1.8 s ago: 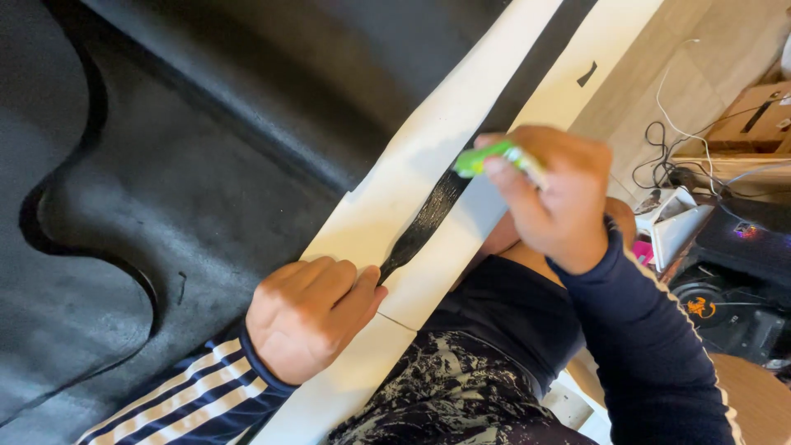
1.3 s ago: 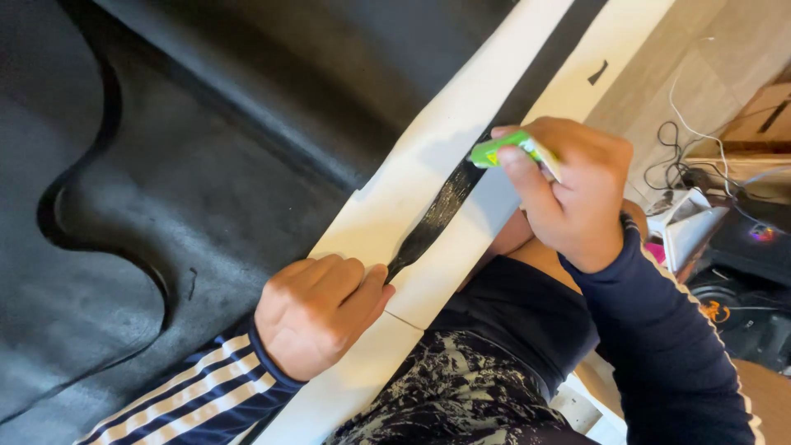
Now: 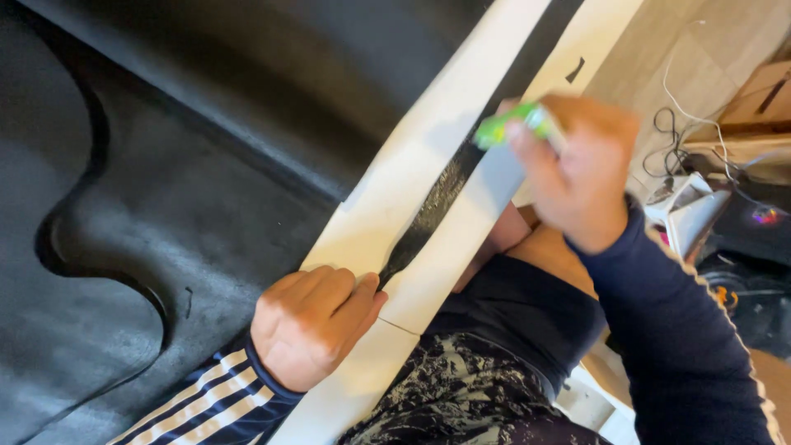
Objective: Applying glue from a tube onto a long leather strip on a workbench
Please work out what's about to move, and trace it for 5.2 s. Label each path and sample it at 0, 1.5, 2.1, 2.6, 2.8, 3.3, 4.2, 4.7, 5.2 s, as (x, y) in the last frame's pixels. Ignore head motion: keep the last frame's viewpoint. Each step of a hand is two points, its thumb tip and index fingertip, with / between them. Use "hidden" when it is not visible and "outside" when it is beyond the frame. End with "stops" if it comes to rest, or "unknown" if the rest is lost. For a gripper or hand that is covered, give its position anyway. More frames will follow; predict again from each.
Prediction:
green glue tube: (515, 121) (525, 147) (515, 156) (478, 193) (535, 137) (545, 122) (501, 216) (516, 189) (515, 196)
long black leather strip: (472, 146) (487, 134) (483, 134) (484, 134) (487, 133) (471, 141) (476, 188) (497, 176) (498, 174)
left hand: (387, 288)/(363, 300) (386, 289)/(366, 290) (388, 288)/(371, 285) (390, 284)/(367, 293) (391, 287)/(363, 299) (367, 305)/(353, 310) (376, 348)/(351, 360) (387, 342)/(362, 354) (387, 341)/(358, 358)
right hand: (503, 139)/(480, 143) (520, 152)/(497, 158) (520, 150)/(496, 155) (487, 184)/(466, 182) (540, 132)/(517, 138) (532, 125)/(513, 118) (500, 211)/(494, 199) (517, 183)/(511, 173) (516, 185)/(510, 177)

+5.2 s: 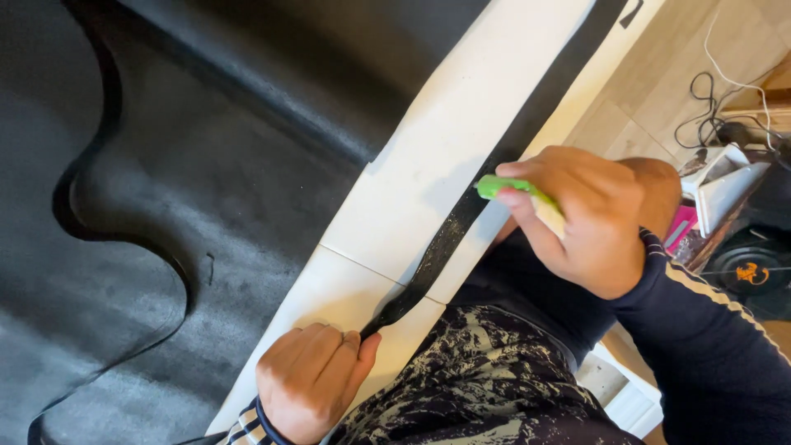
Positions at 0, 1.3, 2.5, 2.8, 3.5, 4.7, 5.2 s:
green glue tube: (513, 188) (526, 203) (548, 187) (562, 172) (549, 167) (572, 135) (572, 129)
long black leather strip: (497, 162) (500, 164) (505, 156) (509, 155) (513, 148) (511, 155) (516, 156)
right hand: (513, 177)/(509, 166) (528, 194)/(529, 181) (545, 179)/(533, 174) (561, 164)/(546, 156) (549, 153)/(543, 144) (565, 131)/(554, 124) (572, 120)/(564, 114)

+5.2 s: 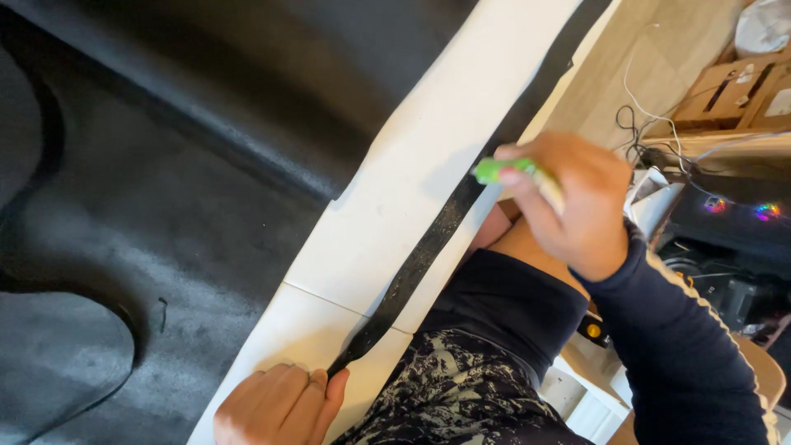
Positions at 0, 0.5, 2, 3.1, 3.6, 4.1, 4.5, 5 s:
green glue tube: (513, 169) (523, 167) (571, 134) (545, 143) (525, 110) (526, 111) (525, 119) (513, 148)
long black leather strip: (468, 189) (467, 196) (471, 190) (475, 179) (444, 162) (441, 165) stops
left hand: (343, 366)/(317, 395) (346, 371)/(318, 394) (351, 377)/(322, 399) (424, 186)/(432, 198) (466, 98)/(486, 86) (457, 98)/(470, 96) stops
right hand: (511, 163)/(506, 155) (527, 152)/(514, 153) (568, 145)/(543, 142) (531, 144)/(517, 131) (536, 97)/(501, 108) (532, 101)/(505, 120) (514, 114)/(500, 119) (506, 139)/(495, 143)

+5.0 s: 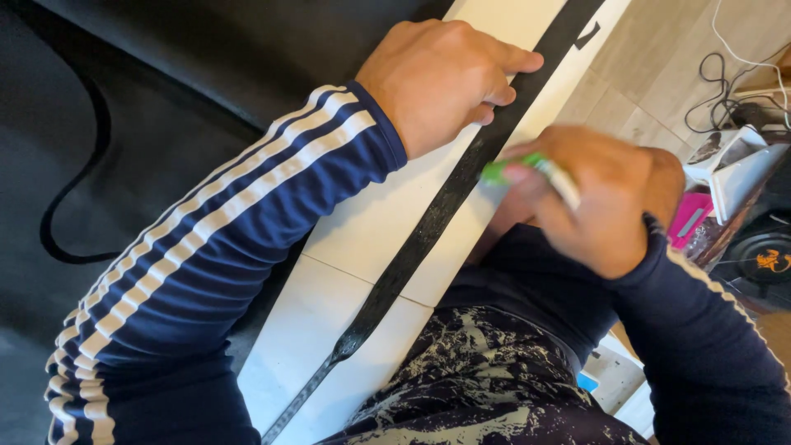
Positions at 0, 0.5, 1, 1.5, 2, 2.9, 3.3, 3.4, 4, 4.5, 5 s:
green glue tube: (525, 169) (530, 164) (540, 147) (546, 109) (544, 96) (562, 75) (547, 103) (581, 65) (549, 117) (555, 120) (557, 120)
long black leather strip: (463, 179) (462, 175) (466, 172) (468, 170) (471, 164) (471, 166) (472, 167) (469, 170) (470, 170) (466, 173) (464, 174)
left hand: (479, 103)/(496, 105) (485, 104)/(493, 106) (488, 102)/(496, 106) (472, 91)/(567, 8) (470, 86)/outside (452, 85)/outside (453, 95)/outside (448, 96)/outside (439, 101)/outside (428, 103)/outside (424, 104)/outside
right hand: (514, 162)/(510, 161) (516, 154)/(512, 154) (526, 136)/(519, 139) (527, 110)/(530, 112) (516, 105)/(524, 104) (542, 71)/(546, 80) (542, 85)/(535, 90) (555, 72)/(546, 84) (537, 100)/(544, 97) (533, 116)/(540, 111) (524, 135)/(527, 129)

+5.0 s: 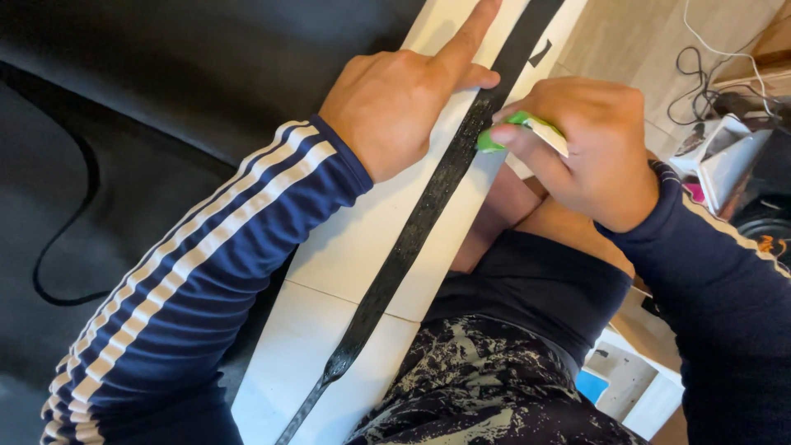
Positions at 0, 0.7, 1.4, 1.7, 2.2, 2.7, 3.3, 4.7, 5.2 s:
green glue tube: (519, 127) (637, 47) (577, 73) (559, 88) (567, 70) (577, 60) (545, 96) (551, 60) (573, 31)
long black leather strip: (442, 184) (455, 170) (460, 157) (459, 164) stops
left hand: (398, 122)/(494, 1) (435, 86)/outside (525, 47)/(544, 19) (523, 56)/(541, 25) (521, 59)/(542, 12) (523, 63)/(541, 17) (515, 37)/(540, 18) (515, 44)/(537, 34) (523, 29)/(549, 35)
right hand: (488, 144)/(494, 138) (636, 43)/(592, 44) (539, 85)/(537, 72) (527, 100)/(524, 96) (531, 86)/(533, 90) (535, 76)/(542, 80) (524, 93)/(530, 89) (511, 84)/(519, 84) (533, 51)/(544, 55)

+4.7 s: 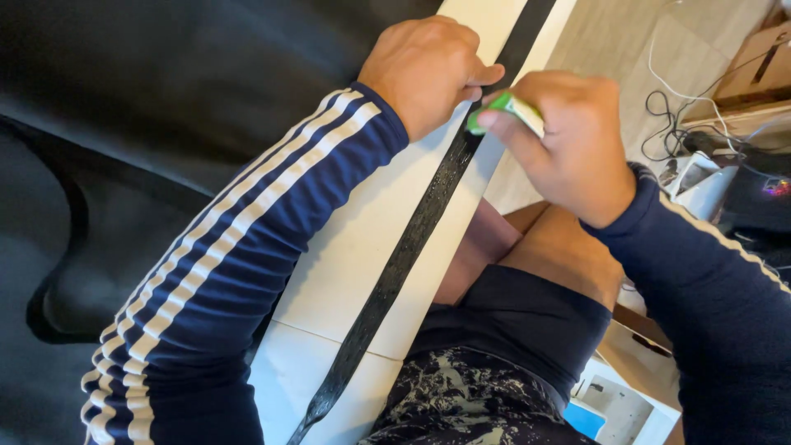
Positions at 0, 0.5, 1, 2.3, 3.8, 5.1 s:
green glue tube: (504, 109) (520, 84) (516, 96) (537, 80) (560, 66) (531, 86)
left hand: (475, 89)/(493, 79) (480, 77)/(503, 82) (481, 76)/(509, 70) (502, 55)/(517, 36) (509, 61)/(530, 37) (508, 45)/(533, 37)
right hand: (472, 131)/(480, 128) (488, 102)/(499, 103) (491, 105)/(502, 108) (521, 80)/(538, 91) (540, 67)/(563, 86) (511, 83)/(537, 95)

